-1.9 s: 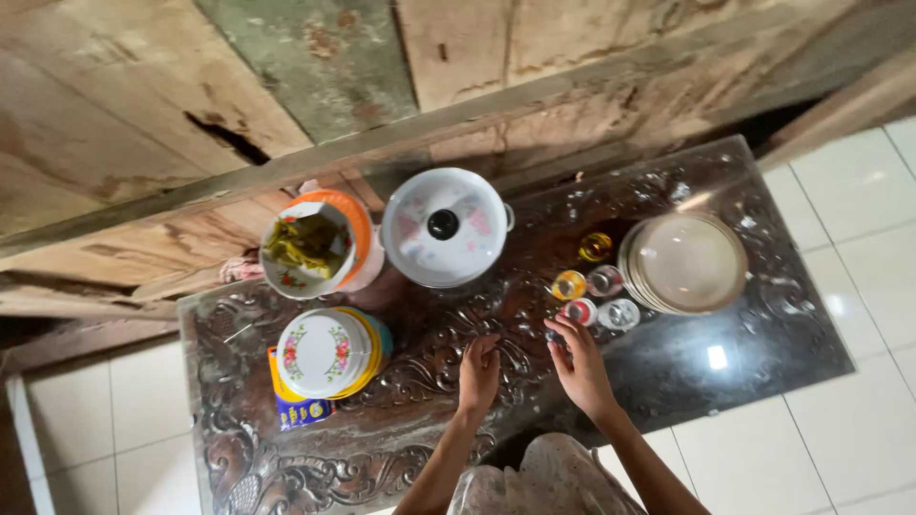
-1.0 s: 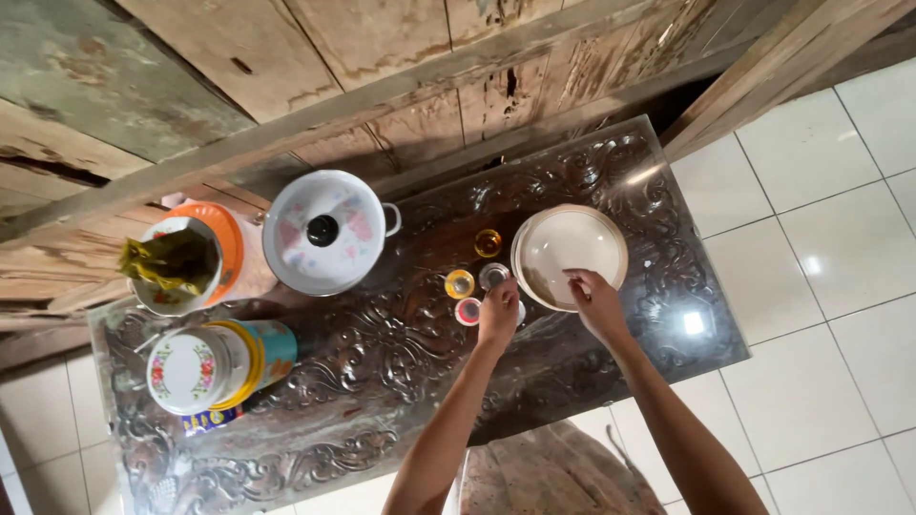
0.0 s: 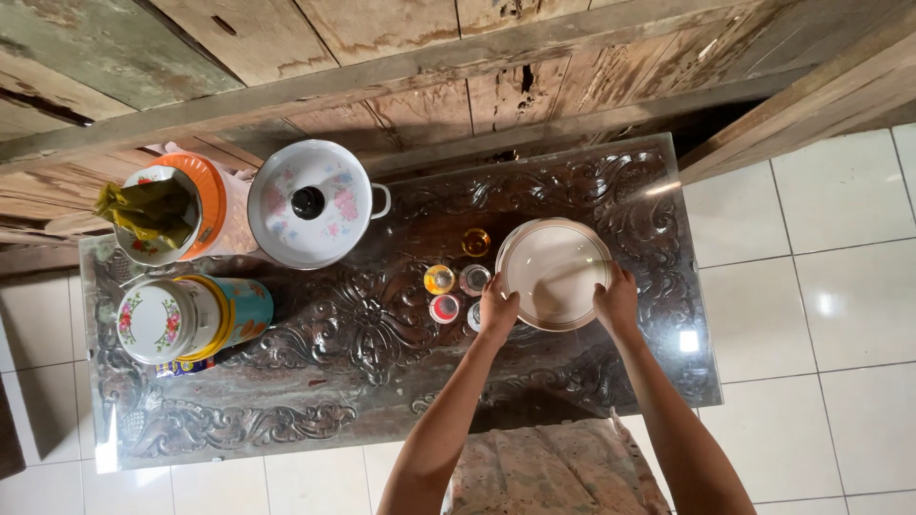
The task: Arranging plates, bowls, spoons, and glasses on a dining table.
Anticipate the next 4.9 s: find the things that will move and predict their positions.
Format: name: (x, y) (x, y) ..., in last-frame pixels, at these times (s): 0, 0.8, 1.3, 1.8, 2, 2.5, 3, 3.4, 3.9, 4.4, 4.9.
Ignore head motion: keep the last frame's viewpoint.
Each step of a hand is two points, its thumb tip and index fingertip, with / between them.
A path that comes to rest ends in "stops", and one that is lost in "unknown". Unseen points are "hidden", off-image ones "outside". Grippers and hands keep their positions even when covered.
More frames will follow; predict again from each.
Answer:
beige plate with brown rim: (557, 275) (533, 309) (458, 371) (387, 412) (374, 418) (389, 421) (492, 418) (573, 393) (620, 321) (622, 223) (599, 189)
left hand: (516, 295)/(503, 270) (474, 323)/(471, 304) (393, 390)/(390, 368) (328, 433)/(324, 412) (316, 439)/(314, 420) (333, 437)/(333, 416) (431, 424)/(430, 401) (505, 397)/(503, 371) (555, 319)/(556, 300) (570, 226)/(574, 217) (556, 189)/(558, 189)
right hand: (597, 286)/(610, 259) (595, 317)/(598, 294) (516, 378)/(518, 355) (435, 423)/(435, 399) (420, 428)/(420, 404) (437, 433)/(441, 411) (551, 440)/(554, 415) (644, 417)/(646, 389) (689, 342)/(693, 317) (681, 225)/(677, 205) (652, 188)/(648, 169)

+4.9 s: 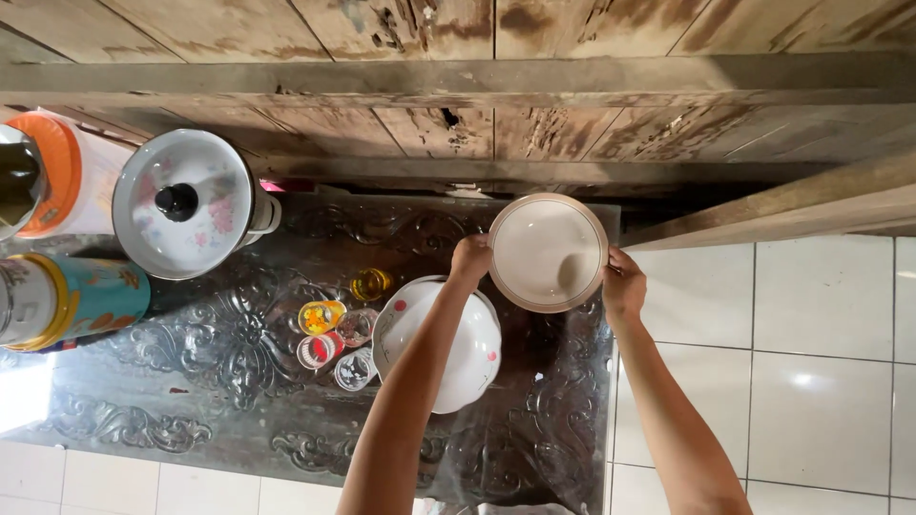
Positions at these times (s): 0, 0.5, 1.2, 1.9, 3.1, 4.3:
white scalloped plate with red flowers: (439, 346) (439, 346) (439, 346) (444, 348) (453, 360) (579, 406)
left hand: (497, 243)/(502, 242) (488, 246)/(494, 244) (469, 259)/(467, 239) (404, 397)/(383, 364) (398, 395)/(394, 368) (525, 439)/(535, 423)
right hand: (605, 269)/(606, 246) (590, 264)/(592, 245) (576, 287)/(593, 263) (495, 373)/(512, 341) (503, 394)/(518, 373) (634, 438)/(645, 416)

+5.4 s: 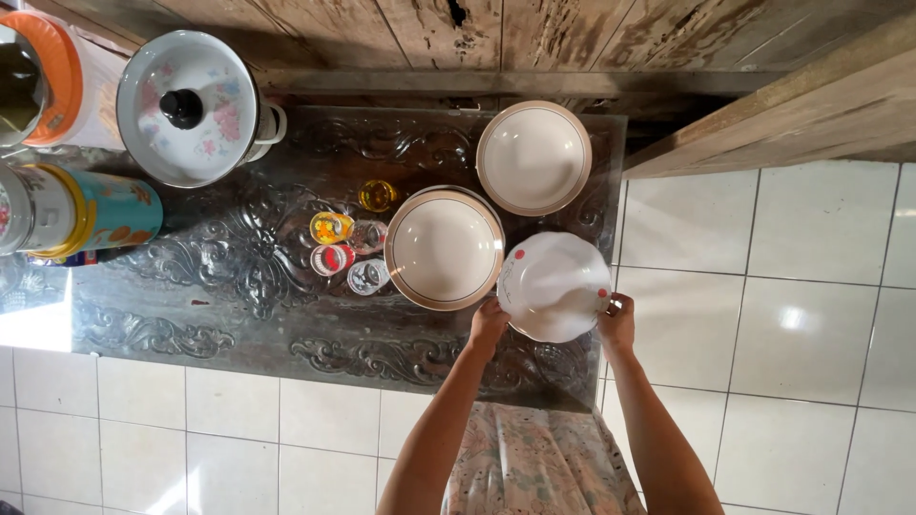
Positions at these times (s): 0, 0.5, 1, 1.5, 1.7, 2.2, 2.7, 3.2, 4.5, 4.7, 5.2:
stack of brown-rimmed plates: (444, 249) (444, 249) (447, 244) (450, 245) (453, 248) (455, 250) (457, 245) (431, 317) (229, 330) (224, 297) (223, 259)
left hand: (510, 316)/(513, 299) (464, 316)/(468, 306) (397, 278)/(408, 270) (407, 263)/(411, 253) (416, 266)/(415, 253) (416, 267)/(412, 252) (412, 267)/(404, 247) (375, 339)/(372, 307) (177, 352)/(187, 326) (177, 315)/(184, 291) (176, 272)/(188, 246)
right hand: (600, 310)/(611, 296) (600, 304)/(617, 289) (495, 248)/(519, 229) (464, 216)/(484, 195) (463, 219)/(487, 196) (471, 224)/(497, 203) (473, 221)/(502, 196) (452, 302)/(485, 267) (237, 314)/(269, 285) (232, 281)/(265, 259) (234, 245)/(269, 226)

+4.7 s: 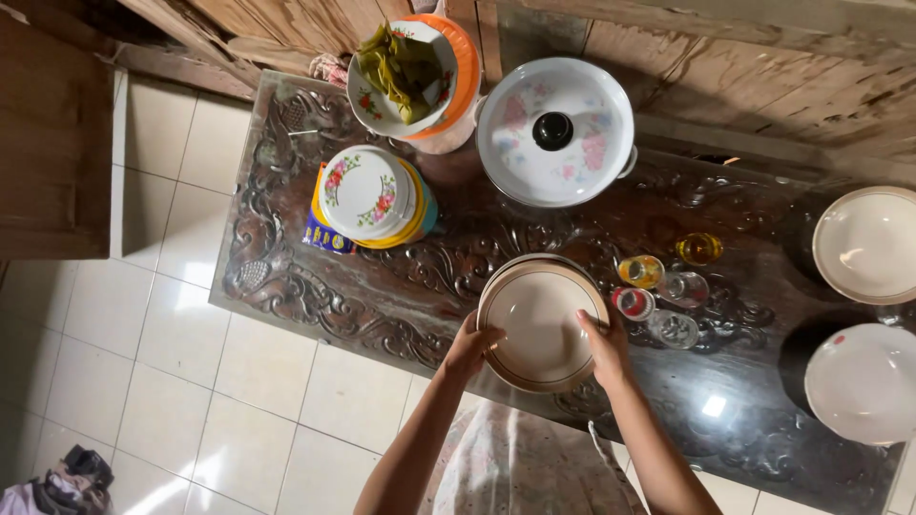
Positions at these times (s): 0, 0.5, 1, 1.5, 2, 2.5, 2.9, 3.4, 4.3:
white scalloped plate with red flowers: (867, 383) (867, 383) (867, 383) (867, 383) (867, 383) (867, 383) (867, 383) (867, 383) (848, 381)
stack of brown-rimmed plates: (542, 323) (529, 282) (523, 275) (525, 275) stops
left hand: (502, 332)/(501, 309) (492, 287)/(495, 262) (489, 277)/(493, 261) (491, 276)/(493, 258) (492, 272)/(476, 237) (647, 371)/(654, 343) (726, 449)/(735, 433) (725, 439)/(723, 427) (808, 376)/(789, 349)
right hand: (579, 313)/(598, 295) (562, 274)/(584, 261) (556, 263)/(584, 254) (558, 260)/(581, 254) (564, 291)/(600, 265) (694, 391)/(712, 359) (816, 487)/(823, 458) (869, 502)/(856, 477) outside

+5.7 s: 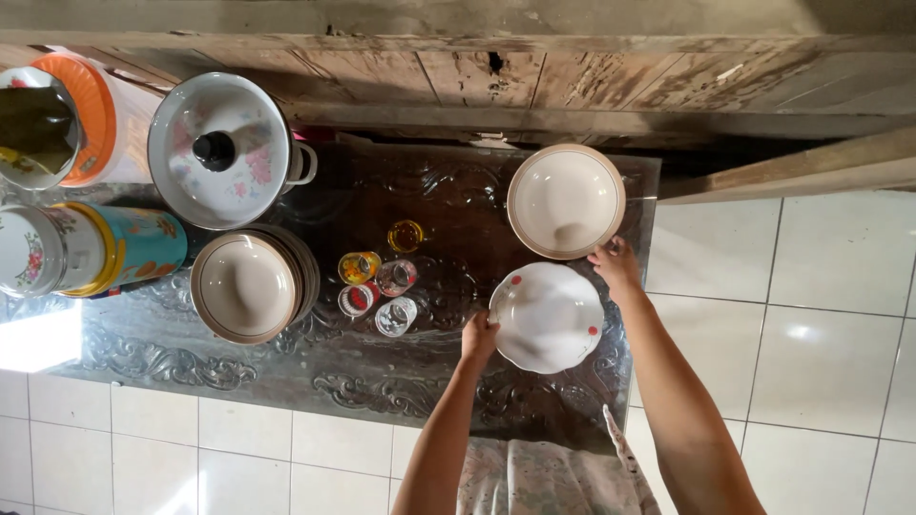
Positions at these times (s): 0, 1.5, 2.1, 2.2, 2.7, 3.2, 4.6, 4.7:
beige plate with brown rim: (565, 202) (543, 317) (536, 319) (535, 317) (534, 313) (535, 314) (562, 311) (562, 311)
white scalloped plate with red flowers: (545, 318) (559, 195) (550, 194) (549, 193) (543, 196) (562, 193) stops
left hand: (500, 325)/(494, 313) (517, 227)/(515, 221) (510, 225)/(506, 218) (509, 225)/(506, 218) (505, 228)/(502, 222) (501, 259)/(486, 243) (376, 426)/(384, 407) (366, 431)/(375, 410)
right hand: (595, 241)/(609, 235) (564, 353)/(571, 344) (556, 356)/(563, 347) (555, 354)/(561, 346) (555, 350)/(561, 340) (557, 351)/(561, 344) (422, 439)/(431, 411) (416, 441)/(424, 416)

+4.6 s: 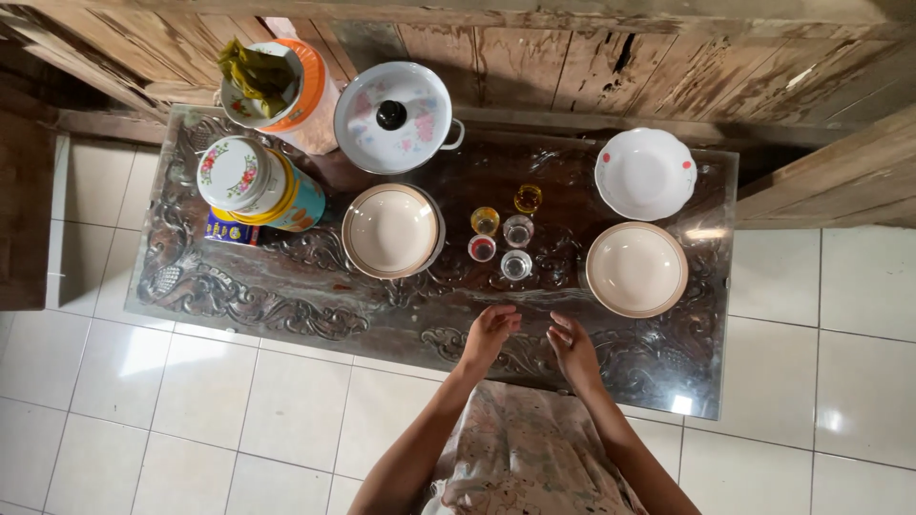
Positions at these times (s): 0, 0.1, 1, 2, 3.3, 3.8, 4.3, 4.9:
floral pot lid with black knob: (391, 117) (391, 117) (391, 117) (391, 117) (388, 110) (372, 130) (373, 210) (370, 228)
left hand: (510, 318)/(513, 308) (505, 318)/(507, 307) (451, 328)/(453, 313) (340, 163)/(346, 158) (355, 151)/(346, 137) (333, 174)/(326, 159) (327, 249)/(321, 233) (327, 266)/(322, 249)
right hand: (550, 331)/(554, 313) (545, 332)/(549, 316) (552, 327)/(542, 315) (382, 157)/(383, 153) (415, 154)/(436, 132) (403, 179)/(429, 157) (407, 261)/(431, 240) (405, 276)/(434, 256)

